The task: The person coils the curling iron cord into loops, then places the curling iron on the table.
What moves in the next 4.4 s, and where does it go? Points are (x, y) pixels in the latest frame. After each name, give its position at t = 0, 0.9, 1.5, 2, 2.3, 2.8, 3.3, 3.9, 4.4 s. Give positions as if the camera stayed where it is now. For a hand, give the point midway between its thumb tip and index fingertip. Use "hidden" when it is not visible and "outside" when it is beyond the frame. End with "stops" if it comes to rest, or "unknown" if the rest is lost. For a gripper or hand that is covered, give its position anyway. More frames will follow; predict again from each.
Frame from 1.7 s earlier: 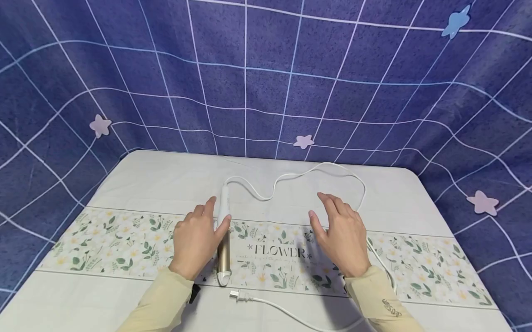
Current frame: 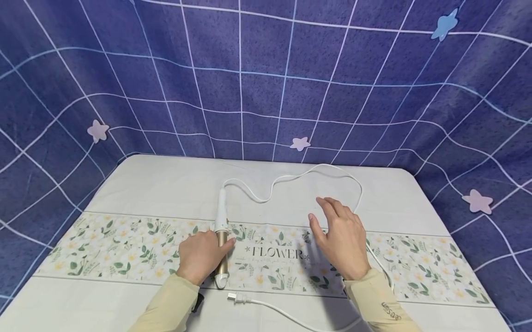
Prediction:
white and gold curling iron with cord: (222, 231) (221, 230) (222, 228) (222, 226) (221, 226) (223, 222) (231, 213) (243, 211) (251, 212)
left hand: (219, 247) (218, 249) (214, 248) (214, 247) (213, 247) (213, 246) (221, 234) (230, 232) (238, 233)

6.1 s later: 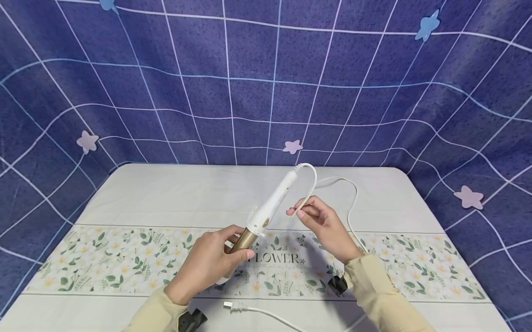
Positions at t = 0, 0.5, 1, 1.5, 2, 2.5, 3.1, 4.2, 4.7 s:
white and gold curling iron with cord: (260, 219) (260, 219) (266, 229) (270, 244) (270, 258) (267, 257) (262, 240) (264, 229) (264, 231)
left hand: (248, 244) (246, 243) (249, 248) (248, 260) (242, 268) (240, 270) (240, 256) (244, 247) (246, 249)
right hand: (292, 212) (286, 222) (286, 227) (295, 229) (297, 216) (301, 207) (306, 208) (300, 221) (307, 215)

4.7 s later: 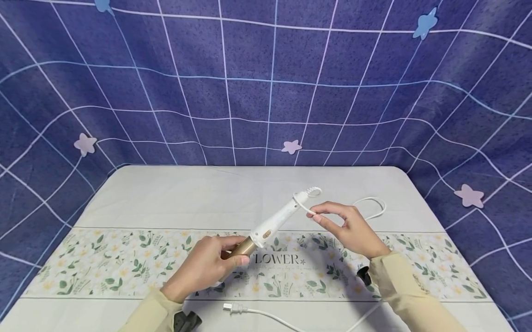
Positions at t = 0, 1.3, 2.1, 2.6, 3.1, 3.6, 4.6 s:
white and gold curling iron with cord: (263, 232) (262, 236) (262, 240) (262, 244) (263, 252) (263, 255) (260, 248)
left hand: (245, 251) (246, 260) (243, 260) (243, 265) (241, 269) (238, 270) (237, 267)
right hand: (306, 216) (301, 216) (302, 223) (304, 228) (301, 229) (298, 223) (291, 208)

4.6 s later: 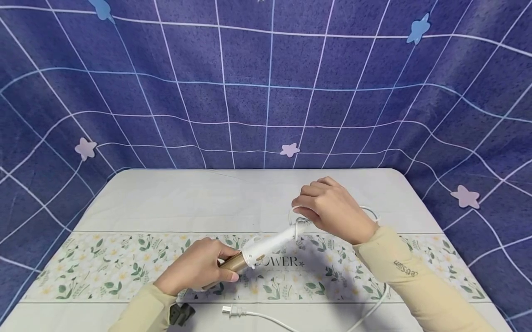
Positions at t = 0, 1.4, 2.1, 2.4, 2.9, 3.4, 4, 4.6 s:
white and gold curling iron with cord: (258, 250) (260, 232) (259, 232) (262, 234) (264, 237) (264, 240) (269, 252) (268, 266)
left hand: (236, 269) (244, 252) (243, 252) (244, 254) (246, 257) (247, 258) (248, 268) (243, 280)
right hand: (289, 210) (295, 221) (295, 228) (294, 228) (294, 222) (296, 223) (297, 225) (292, 228)

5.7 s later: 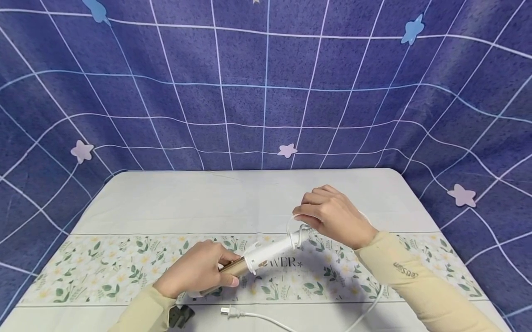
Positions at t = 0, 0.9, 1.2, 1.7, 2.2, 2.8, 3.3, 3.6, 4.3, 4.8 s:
white and gold curling iron with cord: (261, 255) (258, 229) (258, 228) (258, 227) (259, 226) (264, 235) (263, 247) (264, 254) (264, 262) (263, 261)
left hand: (237, 271) (241, 248) (241, 247) (241, 246) (242, 247) (244, 254) (240, 263) (240, 269) (238, 273) (236, 272)
right hand: (290, 217) (287, 214) (288, 215) (291, 223) (293, 227) (293, 229) (301, 232) (302, 231) (294, 224) (294, 217)

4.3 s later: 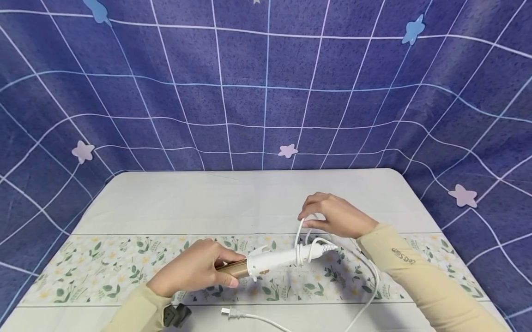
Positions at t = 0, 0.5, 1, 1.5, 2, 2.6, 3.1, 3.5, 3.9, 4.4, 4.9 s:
white and gold curling iron with cord: (264, 263) (263, 262) (264, 259) (261, 250) (260, 238) (257, 233) (255, 229) (256, 228) (258, 229) (262, 238) (265, 258)
left hand: (239, 273) (236, 273) (238, 272) (241, 267) (242, 256) (240, 251) (237, 248) (239, 247) (240, 249) (243, 255) (240, 269)
right hand: (295, 225) (295, 218) (288, 217) (285, 219) (288, 222) (294, 226) (292, 224) (290, 228) (291, 225) (287, 230) (287, 238)

